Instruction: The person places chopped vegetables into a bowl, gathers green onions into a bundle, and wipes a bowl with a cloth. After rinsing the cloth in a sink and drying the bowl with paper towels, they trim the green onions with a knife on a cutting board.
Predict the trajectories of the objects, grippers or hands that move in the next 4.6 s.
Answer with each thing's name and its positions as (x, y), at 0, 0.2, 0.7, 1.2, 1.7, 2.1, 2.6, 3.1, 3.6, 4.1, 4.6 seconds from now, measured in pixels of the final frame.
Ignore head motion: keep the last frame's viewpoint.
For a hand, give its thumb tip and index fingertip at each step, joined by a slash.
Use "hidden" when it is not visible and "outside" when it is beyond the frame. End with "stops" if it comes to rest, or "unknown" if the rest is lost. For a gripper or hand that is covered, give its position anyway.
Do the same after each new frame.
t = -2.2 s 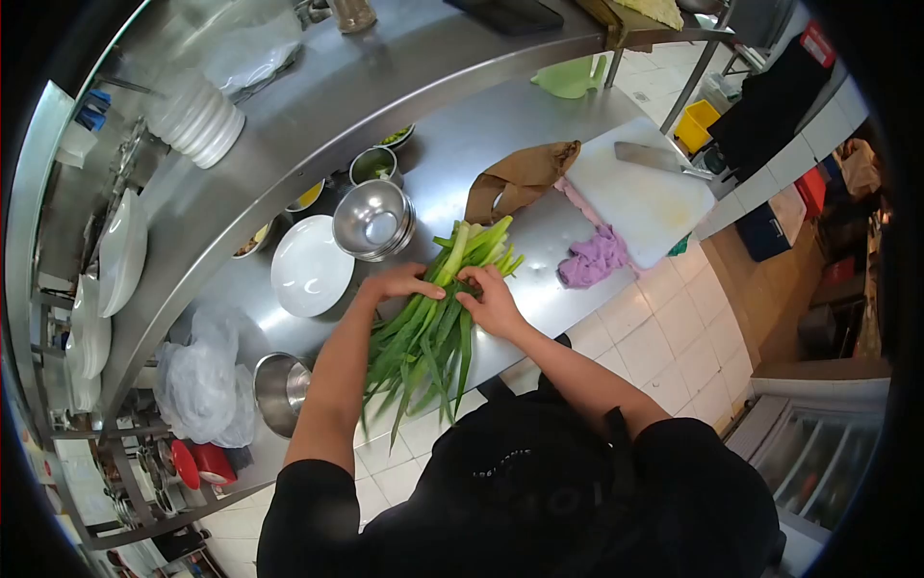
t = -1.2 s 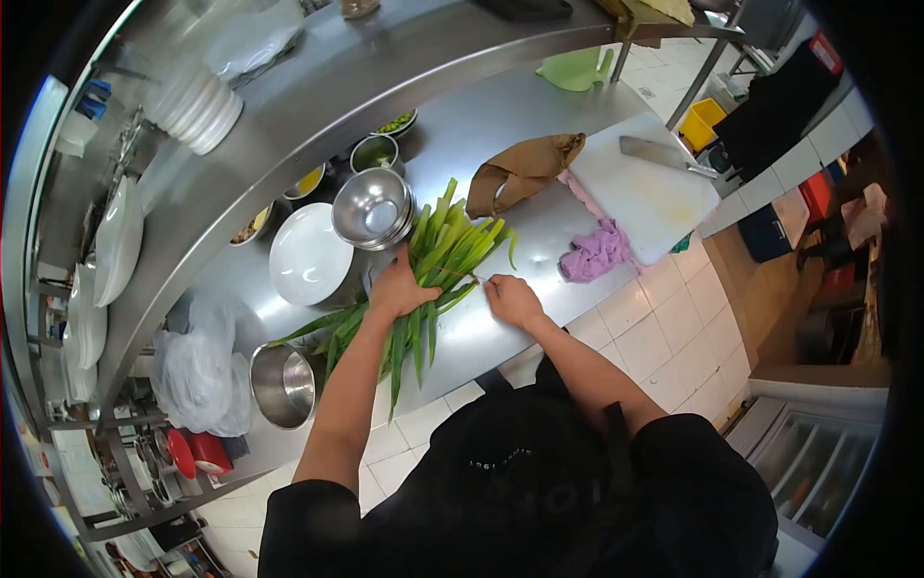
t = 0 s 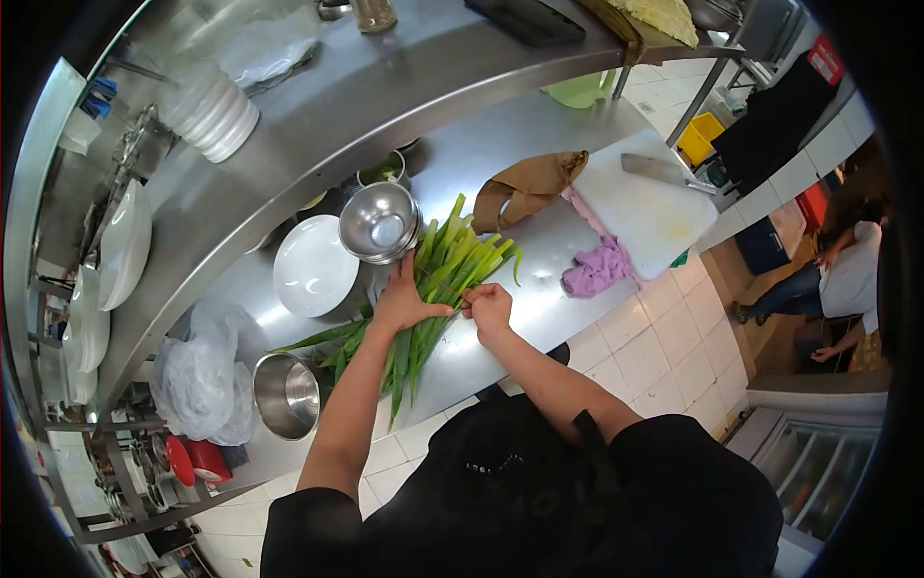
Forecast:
bunch of green onions: (426, 296) (426, 294) (422, 288) (428, 282) (443, 290) (442, 293) (443, 289) (440, 290) (431, 308) (444, 300) (580, 192)
brown paper wrapper: (525, 186) (525, 186) (525, 186) (525, 186) (525, 186) (525, 186) (525, 186) (525, 186) (524, 185) (492, 209) (669, 179)
left hand: (449, 308)/(408, 248) (455, 314)/(414, 247) (451, 297)/(413, 244) (449, 286)/(424, 241) (467, 282)/(447, 253) (465, 279)/(450, 251) (462, 276)/(451, 255) (460, 277)/(449, 254) (449, 292)/(436, 269) (498, 269)/(465, 242) (640, 181)/(610, 141)
right hand: (465, 285)/(472, 287) (472, 282)/(482, 282) (517, 265)/(516, 245) (518, 275)/(516, 263) (524, 252)/(520, 246) (502, 261)/(502, 255) (497, 266)/(497, 259) (490, 270)/(489, 263) (514, 187)/(520, 170) (552, 192)/(552, 178) (705, 158)/(708, 158)

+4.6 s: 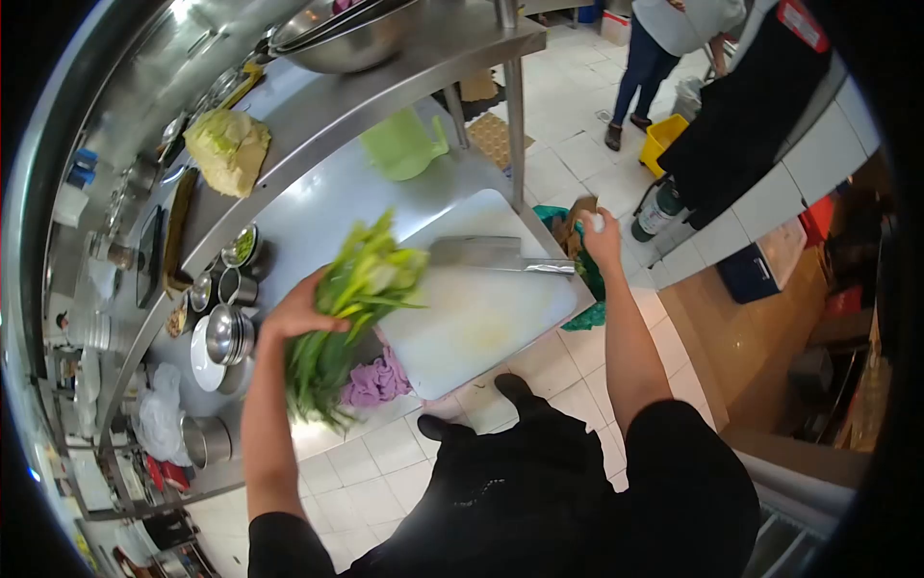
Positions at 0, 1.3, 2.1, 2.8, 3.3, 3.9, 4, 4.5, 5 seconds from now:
bunch of green onions: (346, 311) (279, 394) stops
purple cloth: (375, 380) (268, 394) (243, 470) (260, 426) (248, 413) stops
deep steel pot: (205, 439) (205, 439) (205, 439) (204, 436) (203, 434) (228, 435) stops
left hand: (344, 326)/(342, 266) (427, 542)/(430, 545) outside (212, 461)/(211, 464) (203, 458)/(202, 454) (219, 452)/(222, 459) stops
right hand: (590, 208)/(600, 204) (262, 379)/(260, 365) (229, 470)/(224, 463) (246, 435)/(237, 429) (224, 419)/(220, 408) (84, 266)/(87, 258) (106, 269)/(109, 263) (85, 262)/(88, 255) (94, 256)/(90, 238)

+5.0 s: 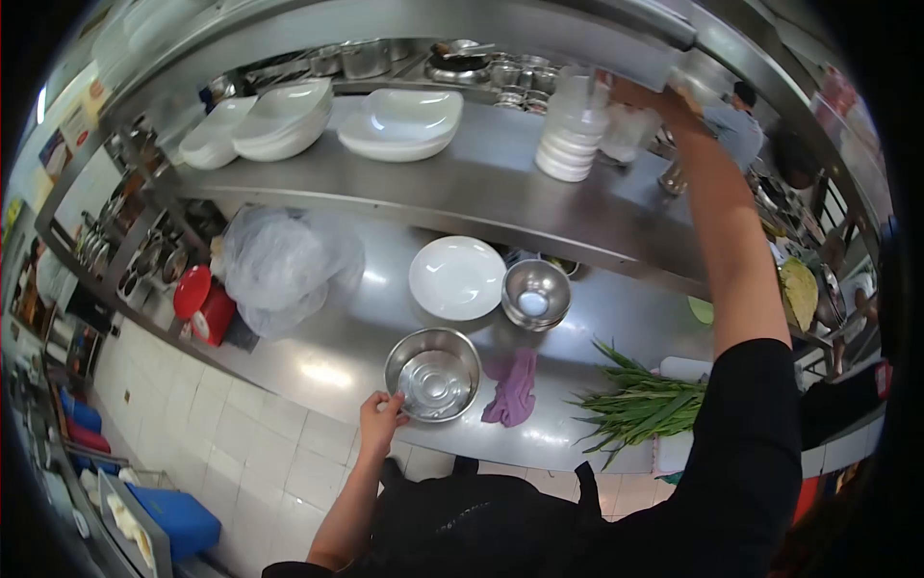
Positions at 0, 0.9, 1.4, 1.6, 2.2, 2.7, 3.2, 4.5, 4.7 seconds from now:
deep steel pot: (432, 376) (438, 376) (437, 389) (439, 391) (441, 380) (434, 426) (442, 405) (447, 399) (439, 401)
white paper towel: (624, 127) (604, 316) (425, 414) (424, 410) (423, 398) (485, 399) (447, 390) hidden hidden
left hand: (397, 391)/(392, 404) (398, 377)/(393, 355) (406, 356)/(422, 341) (412, 352)/(425, 337) (398, 362)/(410, 342) (429, 387)/(452, 386) (412, 378)/(426, 359) (410, 370)/(425, 350) (411, 365)/(428, 351)
right hand: (599, 100)/(606, 83) (626, 362)/(630, 341) (415, 443)/(411, 427) (403, 437)/(397, 420) (399, 415)/(408, 407) (468, 430)/(463, 421) (449, 393)/(449, 378) (397, 449)/(411, 417) (414, 465)/(417, 441)

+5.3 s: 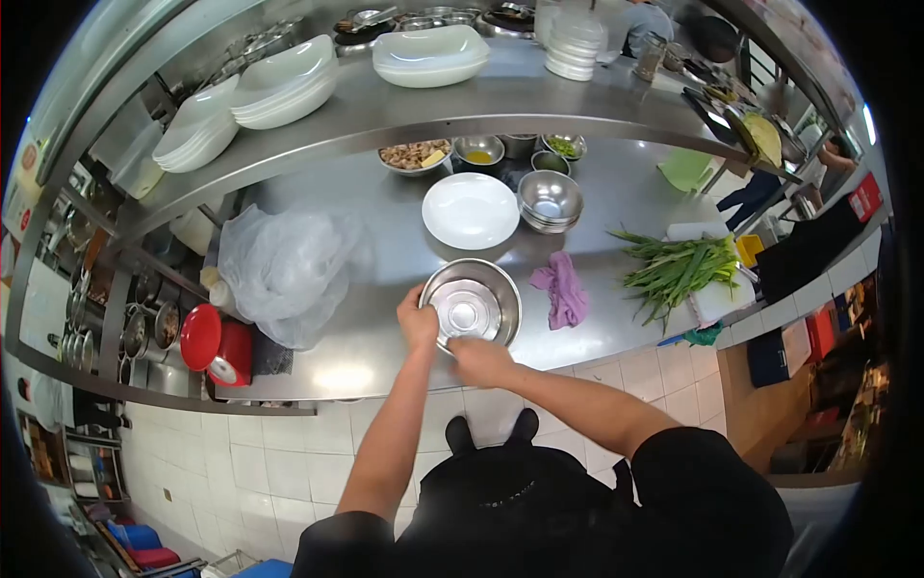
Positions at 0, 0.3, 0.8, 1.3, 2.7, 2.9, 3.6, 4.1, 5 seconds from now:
deep steel pot: (469, 306) (485, 354) (582, 287) (626, 294) (621, 288) (621, 288) (621, 288) hidden hidden
white paper towel: hidden (485, 310) (643, 302) (678, 286) (310, 262) hidden hidden hidden hidden
round white plate: (471, 211) (471, 211) (471, 211) (472, 212) (426, 266) (426, 266) (424, 287) (265, 478) (95, 459)
stack of small steel bowls: (550, 201) (550, 201) (550, 201) (550, 201) (270, 246) (257, 263) (258, 263) (258, 263) hidden
translucent plastic bag: (289, 269) (289, 269) (289, 269) (289, 269) (295, 387) (261, 440) outside (275, 506) hidden
left hand: (428, 303)/(429, 280) (479, 308)/(493, 298) (548, 273)/(548, 252) (455, 239)/(449, 239) (270, 474)/(254, 466) (253, 518)/(245, 517) outside (265, 520)/(255, 514) (191, 546)/(197, 545)
right hand: (453, 371)/(461, 353) (514, 324)/(498, 313) (630, 300)/(638, 288) (666, 276)/(673, 283) (292, 244)/(296, 248) (276, 252)/(292, 260) (479, 277)/(487, 272) (334, 440)/(334, 433) (105, 442)/(109, 446)

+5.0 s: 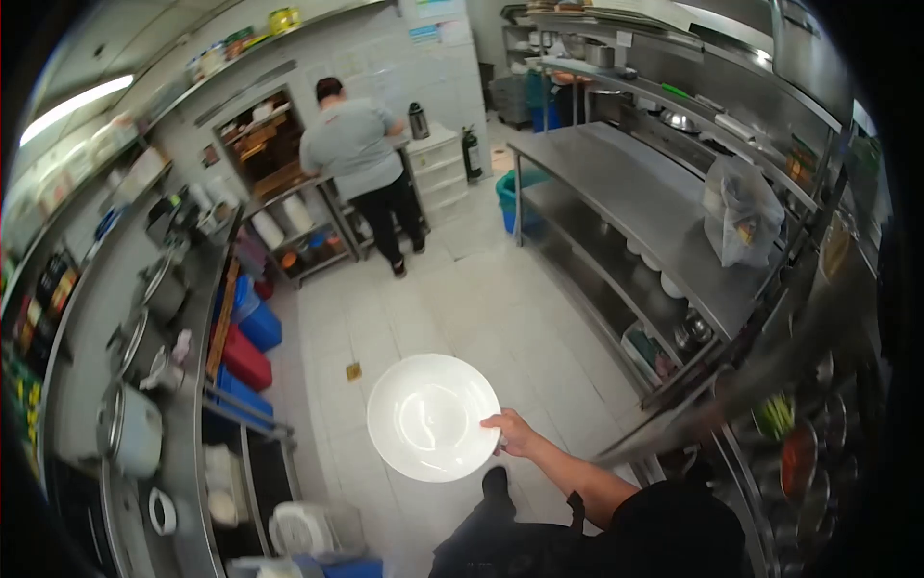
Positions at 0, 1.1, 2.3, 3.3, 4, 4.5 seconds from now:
round white plate: (433, 418) (466, 124) (530, 76) (562, 81) (555, 70) (562, 71)
translucent plastic bag: hidden (441, 189) (513, 115) (580, 82) (582, 90) (569, 66)
left hand: (376, 552)/(380, 551) (442, 175)/(449, 180) (507, 99)/(503, 103) (582, 77)/(582, 78) (585, 82)/(585, 84) (576, 59)/(578, 61)
right hand: (481, 414)/(474, 418) (489, 150)/(487, 155) (540, 96)/(541, 98) (557, 92)/(560, 94) (546, 73)/(550, 80) (555, 76)/(561, 81)

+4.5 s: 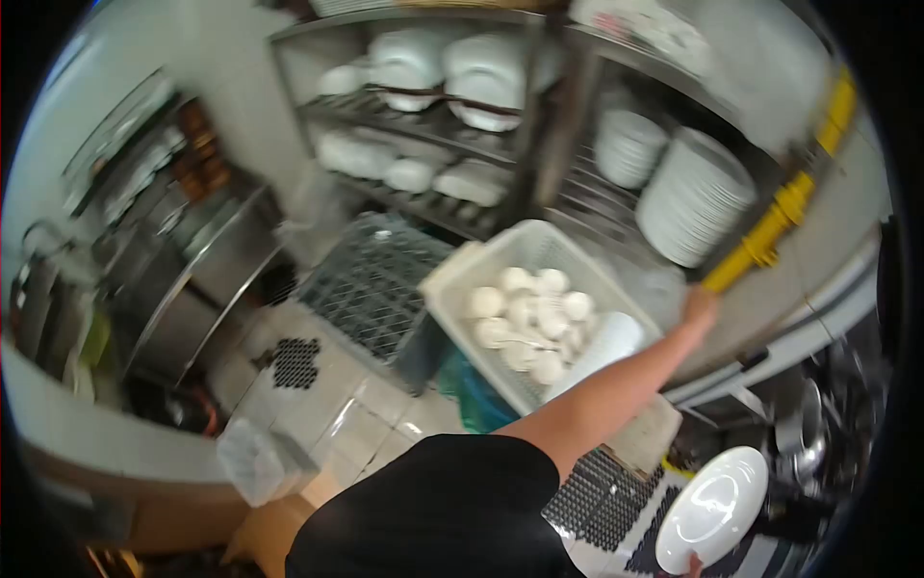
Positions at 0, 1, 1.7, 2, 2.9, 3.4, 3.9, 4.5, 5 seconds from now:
white paper towel: hidden (367, 307) (228, 244) (221, 256) (225, 309) (276, 372) (320, 461) outside outside
round white plate: (712, 509) (146, 297) (103, 388) (91, 343) hidden hidden hidden hidden hidden
left hand: (706, 288)/(710, 295) (161, 328)/(166, 324) (111, 411)/(120, 414) (149, 278)/(150, 278) (206, 233)/(206, 232) (221, 251)/(221, 248) (316, 322)/(318, 319) (523, 551)/(518, 548) outside
right hand: (690, 557)/(695, 547) (354, 298)/(356, 311) (224, 243)/(228, 250) (219, 254)/(221, 262) (228, 301)/(227, 310) (273, 358)/(277, 368) (325, 454)/(324, 455) outside outside

